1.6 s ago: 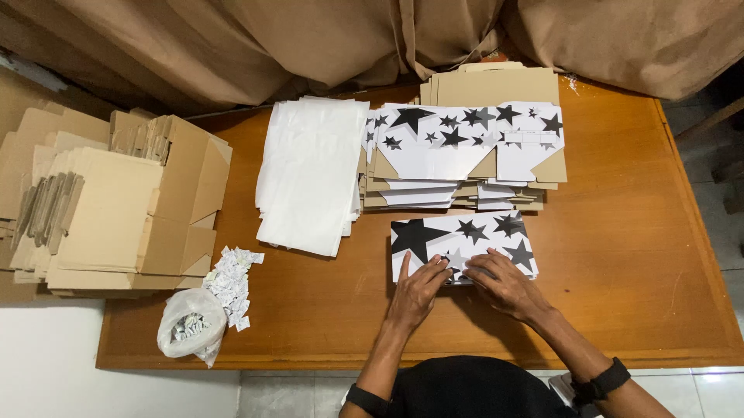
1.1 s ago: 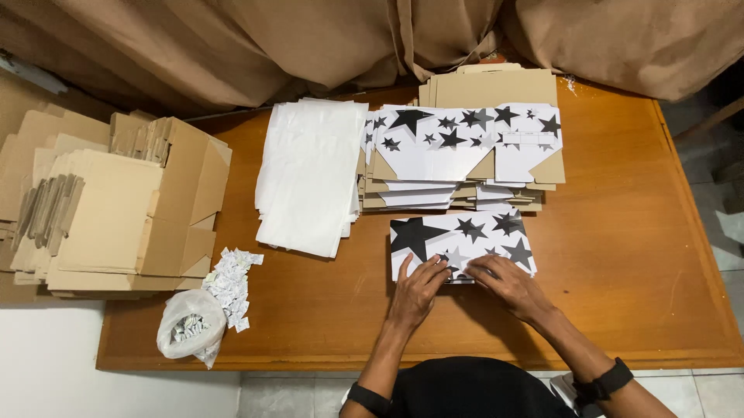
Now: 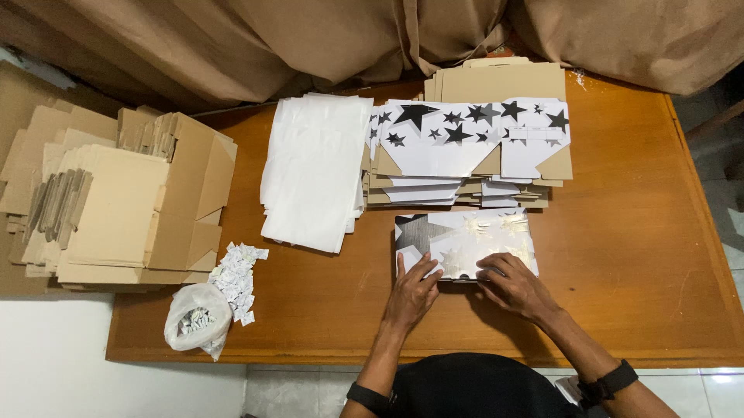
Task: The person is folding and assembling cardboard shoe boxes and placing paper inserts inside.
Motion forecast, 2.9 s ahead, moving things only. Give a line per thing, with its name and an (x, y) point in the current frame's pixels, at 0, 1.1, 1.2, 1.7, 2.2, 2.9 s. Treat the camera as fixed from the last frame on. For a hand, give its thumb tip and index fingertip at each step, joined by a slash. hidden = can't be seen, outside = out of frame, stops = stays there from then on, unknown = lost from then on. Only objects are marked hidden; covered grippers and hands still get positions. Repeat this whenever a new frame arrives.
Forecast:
left hand: (435, 288)/(441, 276) (451, 285)/(454, 280) (452, 284)/(454, 279) (454, 283)/(454, 281) (455, 283)/(456, 275) (456, 281)/(459, 272)
right hand: (480, 289)/(480, 277) (481, 288)/(468, 279) (475, 291)/(463, 279) (478, 288)/(463, 275) (467, 289)/(466, 270) (471, 279)/(470, 271)

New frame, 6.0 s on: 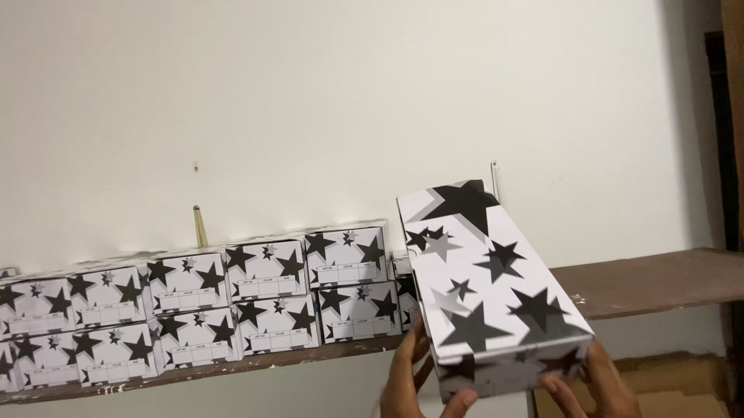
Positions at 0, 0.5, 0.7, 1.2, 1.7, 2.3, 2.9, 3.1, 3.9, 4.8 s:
star-patterned shoe box: (494, 290) (430, 236) (419, 235) (411, 232) (410, 238) (405, 246) hidden hidden hidden hidden
left hand: (438, 360)/(420, 322) (408, 276)/(385, 249) (398, 263)/(376, 240) (394, 253)/(377, 229) (400, 274)/(391, 254) (392, 328)/(380, 303) outside outside unknown

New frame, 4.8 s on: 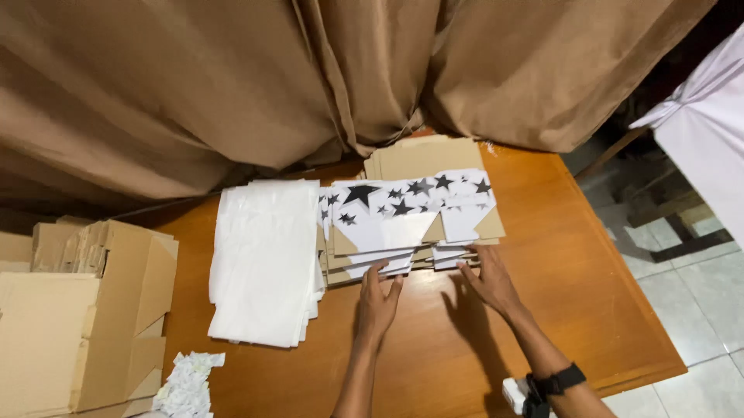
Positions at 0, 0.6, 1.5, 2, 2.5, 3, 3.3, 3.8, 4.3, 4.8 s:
star-patterned shoe box: (415, 212) (431, 207) (423, 212) (415, 247) (445, 293) (413, 317) (395, 338) (380, 348) (388, 354) (389, 356)
left hand: (399, 278)/(384, 265) (394, 241)/(386, 241) (387, 240)/(377, 234) (415, 286)/(394, 265) outside/(344, 360) (370, 411)/(360, 381) (337, 401)/(330, 361) (326, 376)/(308, 340) (367, 385)/(336, 342) (372, 385)/(345, 338)
right hand: (458, 264)/(468, 247) (432, 232)/(443, 222) (445, 249)/(459, 235) (468, 309)/(455, 276) (475, 338)/(470, 340) (438, 370)/(440, 374) (427, 386)/(427, 352) (408, 392)/(410, 357) (402, 408)/(394, 358) outside/(382, 373)

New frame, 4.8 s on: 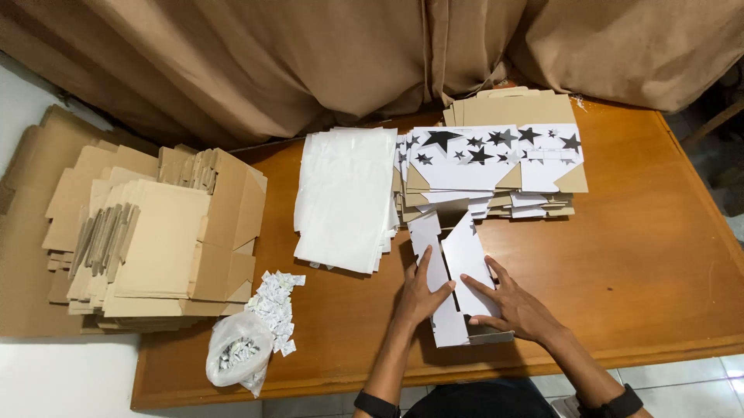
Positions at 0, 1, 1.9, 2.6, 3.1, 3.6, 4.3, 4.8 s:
star-patterned shoe box: (459, 279) (463, 279) (472, 279) (473, 278) (475, 287) stops
left hand: (455, 287)/(429, 247) (464, 285)/(439, 244) (470, 289)/(448, 243) (473, 289)/(450, 245) (479, 289)/(436, 244) (470, 272)/(436, 238) (471, 269)/(435, 236) (463, 269)/(417, 235)
right hand: (470, 324)/(464, 279) (494, 339)/(479, 287) (489, 312)/(502, 302) (485, 283)/(500, 253) (478, 227)/(456, 202) (494, 256)/(461, 248) (489, 259)/(504, 226) (508, 269)/(523, 248)

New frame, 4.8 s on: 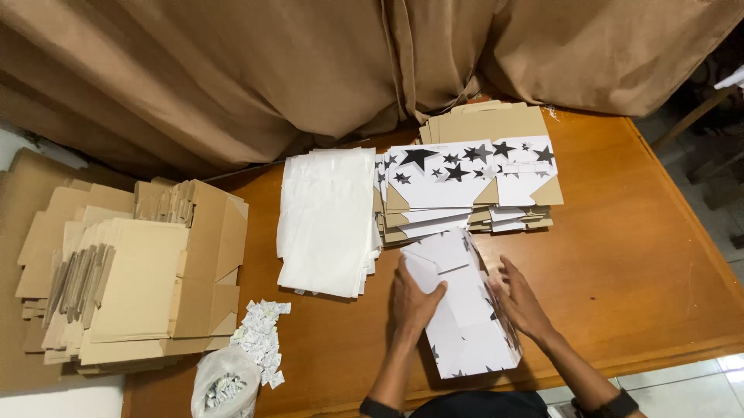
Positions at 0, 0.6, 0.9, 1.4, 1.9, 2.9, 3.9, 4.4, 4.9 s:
star-patterned shoe box: (462, 304) (460, 287) (434, 247) (440, 253) (452, 257) (465, 275) (493, 258) stops
white paper insert sheet: (327, 224) (327, 224) (327, 224) (327, 224) (327, 224) (327, 224) (327, 224) (327, 224) (303, 234)
left hand: (446, 287)/(399, 256) (423, 299)/(355, 272) (421, 303)/(346, 292) (420, 312)/(372, 284) (405, 300)/(384, 277) (424, 320)/(398, 294) (383, 371)/(348, 358) (335, 326)/(317, 311) (324, 303)/(326, 282)
right hand: (490, 283)/(505, 260) (520, 278)/(501, 296) (534, 267)/(485, 289) (528, 255)/(494, 265) (528, 283)/(521, 271) (506, 304)/(526, 270) (410, 345)/(398, 305) (351, 329)/(350, 296) (351, 299)/(345, 274)

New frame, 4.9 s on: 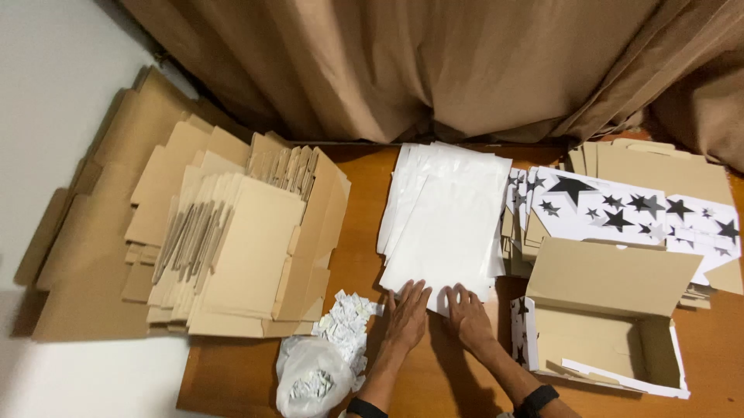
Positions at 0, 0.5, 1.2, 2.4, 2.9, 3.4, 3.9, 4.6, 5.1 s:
white paper insert sheet: (442, 238) (446, 234) (552, 313) (694, 417) (674, 381) (644, 363) (666, 379) (643, 369) (614, 363)
left hand: (421, 312)/(428, 290) (432, 296)/(435, 291) (520, 336)/(516, 322) (692, 365)/(720, 341) (587, 334)/(583, 332) (551, 322)/(544, 326) (566, 341)/(545, 324) (596, 381)/(596, 339) (567, 379)/(573, 326)
right hand: (450, 317)/(450, 287) (458, 306)/(450, 292) (533, 341)/(553, 309) (711, 395)/(659, 373) (736, 370)/(724, 363) (709, 358)/(706, 359) (714, 379)/outside (635, 389)/(623, 348) (619, 386)/(616, 334)

